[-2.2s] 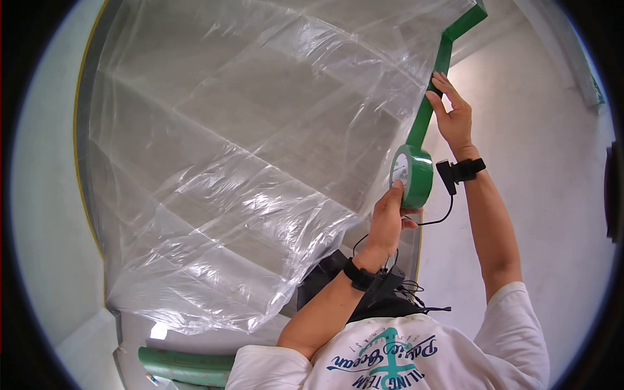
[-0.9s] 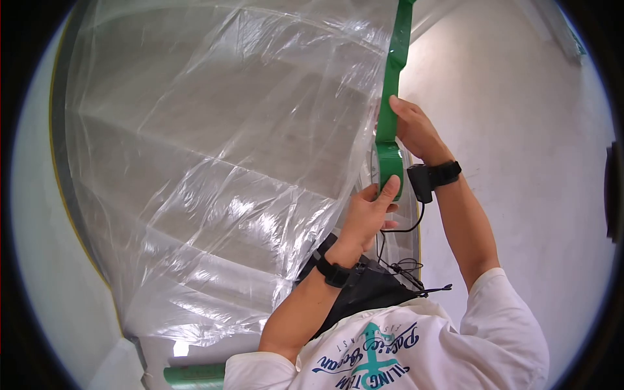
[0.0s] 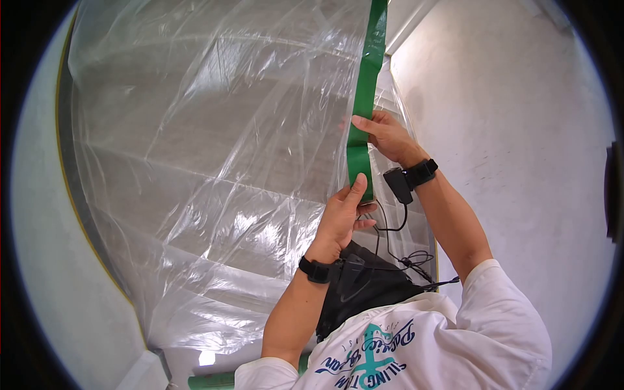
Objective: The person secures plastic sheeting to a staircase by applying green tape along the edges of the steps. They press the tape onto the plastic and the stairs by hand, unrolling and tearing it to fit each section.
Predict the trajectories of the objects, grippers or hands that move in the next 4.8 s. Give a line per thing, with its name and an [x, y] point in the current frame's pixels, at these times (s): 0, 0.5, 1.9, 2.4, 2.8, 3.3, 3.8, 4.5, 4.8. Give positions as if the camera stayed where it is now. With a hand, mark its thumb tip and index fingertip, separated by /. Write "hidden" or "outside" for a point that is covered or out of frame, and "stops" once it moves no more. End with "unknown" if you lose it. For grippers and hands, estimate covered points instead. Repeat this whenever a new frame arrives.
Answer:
green tape roll: [360, 174] [359, 172] [359, 173] [360, 169] [363, 172] [363, 192] [360, 199] [361, 192] [362, 187]
left hand: [359, 175]/[370, 191] [357, 173]/[369, 187] [357, 174]/[369, 187] [361, 168]/[365, 180] [366, 173]/[369, 185] [364, 183]/[368, 202] [361, 190]/[364, 209] [363, 176]/[366, 198] [366, 169]/[367, 189]
right hand: [355, 117]/[346, 119] [351, 122]/[346, 121] [351, 137]/[349, 134] [353, 136]/[354, 135] [353, 134]/[352, 136] [352, 132]/[350, 133] [356, 127]/[355, 125] [365, 100]/[388, 88] [360, 106]/[384, 90]

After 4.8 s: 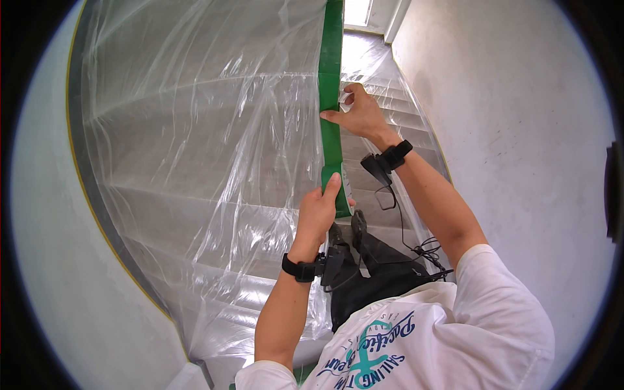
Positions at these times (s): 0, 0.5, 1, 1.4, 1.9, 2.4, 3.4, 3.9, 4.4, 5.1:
green tape roll: [337, 191] [332, 171] [332, 161] [332, 155] [333, 152] [334, 150] [335, 147] [335, 142] stops
left hand: [334, 174]/[346, 191] [334, 153]/[342, 173] [333, 143]/[340, 160] [332, 137]/[340, 155] [335, 133]/[342, 150] [335, 130]/[342, 148] [337, 127]/[340, 144] [338, 123]/[341, 140] [339, 125]/[340, 141] [341, 125]/[341, 137]
right hand: [325, 115]/[350, 92] [326, 109]/[351, 92] [325, 110]/[348, 97] [326, 107]/[348, 96] [326, 106]/[347, 97] [326, 105]/[345, 99] [327, 107]/[346, 105] [329, 109]/[349, 103] stops

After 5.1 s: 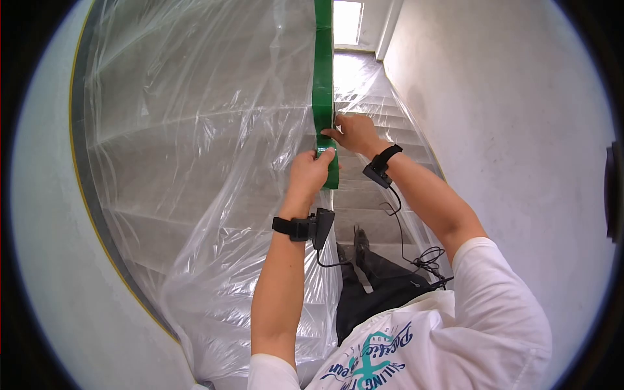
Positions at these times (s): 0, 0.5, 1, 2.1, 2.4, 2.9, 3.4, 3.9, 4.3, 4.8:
green tape roll: [327, 164] [328, 167] [327, 164] [326, 169] [329, 166] [327, 163] [324, 166] [317, 159] [318, 153] [315, 162]
clear plastic sheet: [209, 219] [209, 219] [209, 219] [209, 219] [226, 231] [220, 227] [213, 216] stops
left hand: [331, 149]/[333, 160] [331, 151]/[333, 161] [334, 163]/[329, 167] [319, 201]/[313, 205] [332, 245]/[315, 248] [314, 260]/[310, 264] [294, 208]/[289, 198] [302, 154]/[311, 138] [299, 153]/[314, 141] [298, 154]/[317, 141]
right hand: [324, 132]/[343, 129] [324, 113]/[346, 114] [324, 137]/[339, 131] [326, 166]/[328, 175] [326, 160]/[330, 174] [324, 162]/[327, 173] [322, 166]/[327, 175] [322, 163]/[322, 169] [326, 144]/[320, 154] [323, 142]/[315, 159]

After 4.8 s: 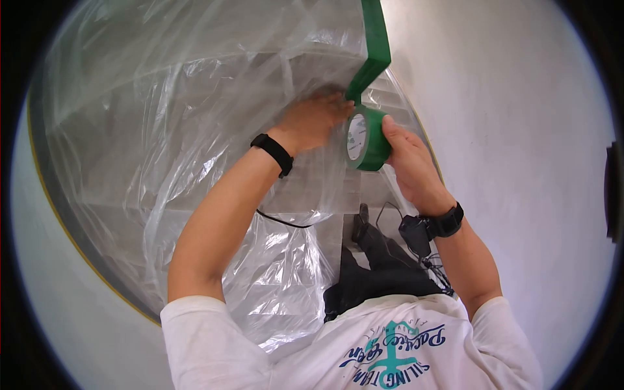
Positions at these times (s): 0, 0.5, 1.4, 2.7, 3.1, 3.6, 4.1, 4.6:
green tape roll: [369, 138] [366, 208] [340, 256] [338, 254] [348, 258] [353, 259] [353, 254] [346, 254]
left hand: [325, 121]/[350, 108] [323, 120]/[353, 110] [324, 118]/[353, 109] [348, 138]/[355, 109] [349, 137]/[355, 110] [348, 124]/[355, 105] [353, 120]/[357, 106] [351, 119]/[362, 107]
right hand: [386, 116]/[365, 134] [368, 189]/[361, 196] [338, 235]/[328, 247] [343, 228]/[338, 222] [346, 237]/[343, 231] [354, 244]/[356, 229] [355, 243]/[359, 225] [345, 244]/[351, 225]

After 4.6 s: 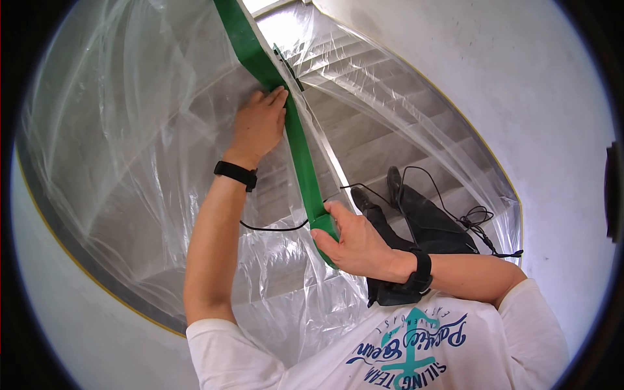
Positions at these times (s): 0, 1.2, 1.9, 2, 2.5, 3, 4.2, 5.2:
green tape roll: [327, 241] [343, 233] [346, 233] [346, 233] [347, 228] stops
right hand: [317, 232]/[324, 210] [333, 222]/[334, 213] [337, 219]/[338, 210] [338, 219]/[338, 210] [339, 218]/[338, 208] [336, 216]/[336, 205] stops

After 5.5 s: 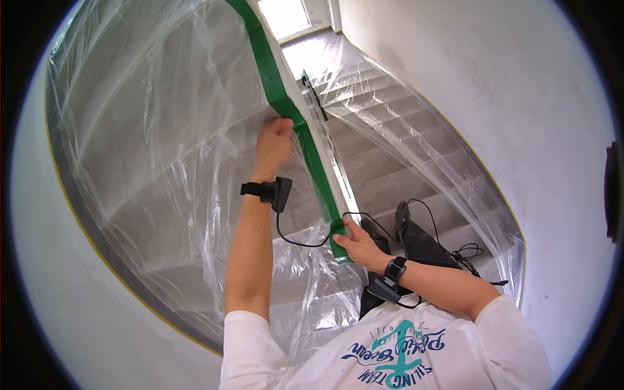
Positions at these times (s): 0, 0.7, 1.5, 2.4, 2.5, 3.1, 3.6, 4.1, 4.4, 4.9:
green tape roll: [341, 244] [340, 245] [340, 245] [341, 249] [340, 249] [337, 256] [334, 232] [320, 215] stops
clear plastic sheet: [195, 214] [195, 214] [195, 214] [195, 214] [195, 214] [195, 214] [195, 214] [258, 280] [269, 288] [277, 296]
left hand: [287, 129]/[288, 123] [281, 121]/[287, 112] [292, 115]/[274, 80] [310, 213]/[301, 205] [320, 248]/[310, 245] [344, 267]/[332, 253] [310, 226]/[324, 224] [322, 248]/[304, 245] [323, 242]/[319, 245] [342, 255]/[338, 259]
right hand: [336, 237]/[336, 223] [336, 240]/[337, 224] [335, 240]/[336, 226] [337, 242]/[338, 225] [338, 242]/[340, 224] [335, 238]/[335, 231] [343, 258]/[328, 229] [314, 197]/[314, 206] stops

